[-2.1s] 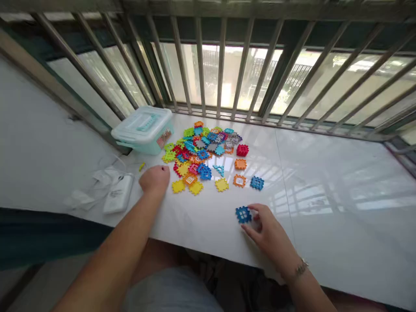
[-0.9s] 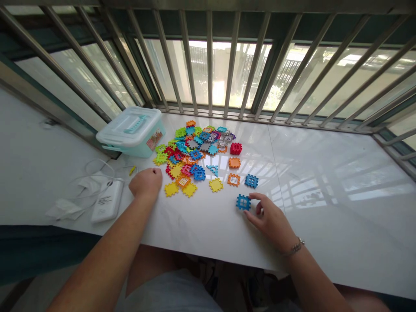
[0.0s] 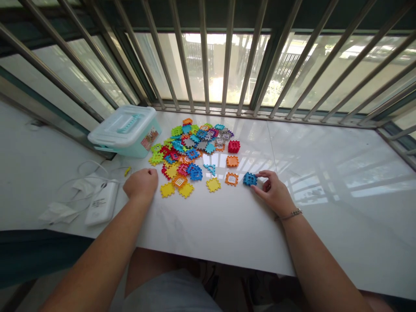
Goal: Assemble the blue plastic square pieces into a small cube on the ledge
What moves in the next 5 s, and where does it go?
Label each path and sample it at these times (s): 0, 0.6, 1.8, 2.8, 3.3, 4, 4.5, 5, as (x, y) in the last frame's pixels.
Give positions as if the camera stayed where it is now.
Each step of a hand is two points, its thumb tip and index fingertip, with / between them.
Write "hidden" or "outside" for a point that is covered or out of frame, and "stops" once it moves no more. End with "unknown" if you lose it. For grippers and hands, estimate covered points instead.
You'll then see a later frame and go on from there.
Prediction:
lime green square plastic piece: (156, 159) (156, 159) (156, 159) (156, 159) (157, 162) (159, 162) (147, 160) (148, 162)
left hand: (149, 171)/(147, 177) (148, 171)/(148, 176) (149, 171)/(149, 176) (153, 168)/(143, 165) (161, 167)/(151, 163) (161, 167)/(153, 162) (148, 166)/(150, 170) (142, 166)/(143, 167)
right hand: (253, 186)/(259, 175) (254, 187)/(257, 176) (254, 188)/(256, 173) (252, 187)/(256, 178) (253, 185)/(256, 181) stops

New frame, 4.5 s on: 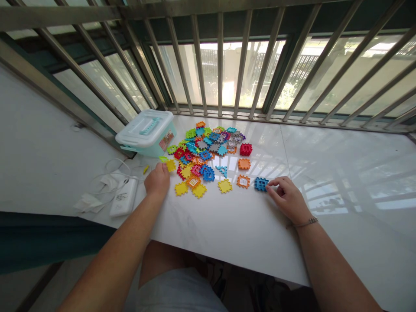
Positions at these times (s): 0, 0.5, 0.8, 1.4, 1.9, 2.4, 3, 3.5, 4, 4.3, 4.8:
yellow square plastic piece: (170, 166) (167, 164) (172, 166) (174, 169) (176, 169) (174, 170) (171, 167) (191, 198) (246, 208) (252, 205) (252, 206)
lime green square plastic piece: (164, 159) (165, 161) (166, 162) (170, 164) (171, 163) hidden hidden (171, 172) stops
left hand: (165, 165)/(165, 169) (159, 165)/(159, 166) (168, 164)/(156, 159) (170, 166)/(167, 168) (171, 166)/(168, 169) (170, 165)/(167, 169) (165, 164)/(163, 168) (187, 196)/(183, 195) (245, 209)/(239, 211) (254, 212)/(251, 208) (173, 174)/(168, 174)

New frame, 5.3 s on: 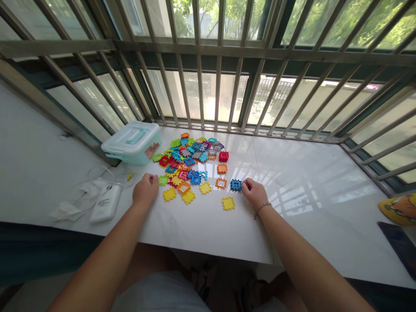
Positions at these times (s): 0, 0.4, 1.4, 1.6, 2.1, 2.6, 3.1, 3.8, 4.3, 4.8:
yellow square plastic piece: (228, 204) (228, 204) (228, 203) (233, 190) (238, 158) stops
yellow square plastic piece: (205, 188) (205, 188) (205, 188) (205, 188) (205, 188) (205, 188) (204, 195) (216, 201) stops
right hand: (243, 184)/(244, 188) (245, 183)/(245, 188) (232, 209)/(231, 198) (235, 195)/(239, 186) (237, 161)/(241, 155) (230, 163)/(232, 162) (205, 205)/(204, 199) (219, 208)/(221, 193) stops

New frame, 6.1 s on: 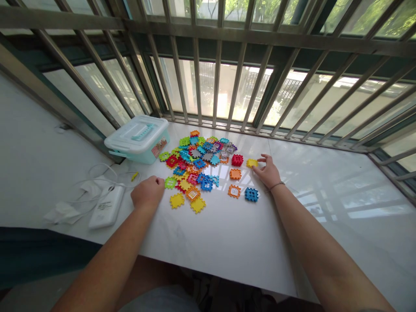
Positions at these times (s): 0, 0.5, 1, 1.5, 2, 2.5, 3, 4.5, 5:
left hand: (157, 180)/(157, 184) (157, 180)/(157, 184) (157, 180)/(156, 184) (157, 180)/(156, 184) (157, 180)/(156, 185) (158, 179)/(157, 183) (155, 178)/(156, 183) (163, 229)/(161, 241) (163, 229)/(160, 243)
right hand: (252, 167)/(261, 156) (251, 167)/(260, 156) (250, 168)/(259, 156) (250, 168)/(258, 156) (251, 169)/(257, 157) (276, 184)/(284, 179) (295, 255)/(300, 266) (297, 254)/(300, 265) (298, 255)/(301, 267)

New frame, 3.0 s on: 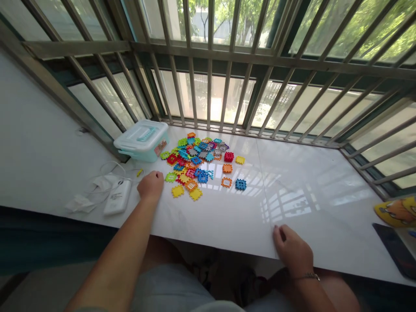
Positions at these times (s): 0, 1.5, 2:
left hand: (157, 174)/(158, 178) (167, 214)/(165, 225) (166, 214)/(165, 225)

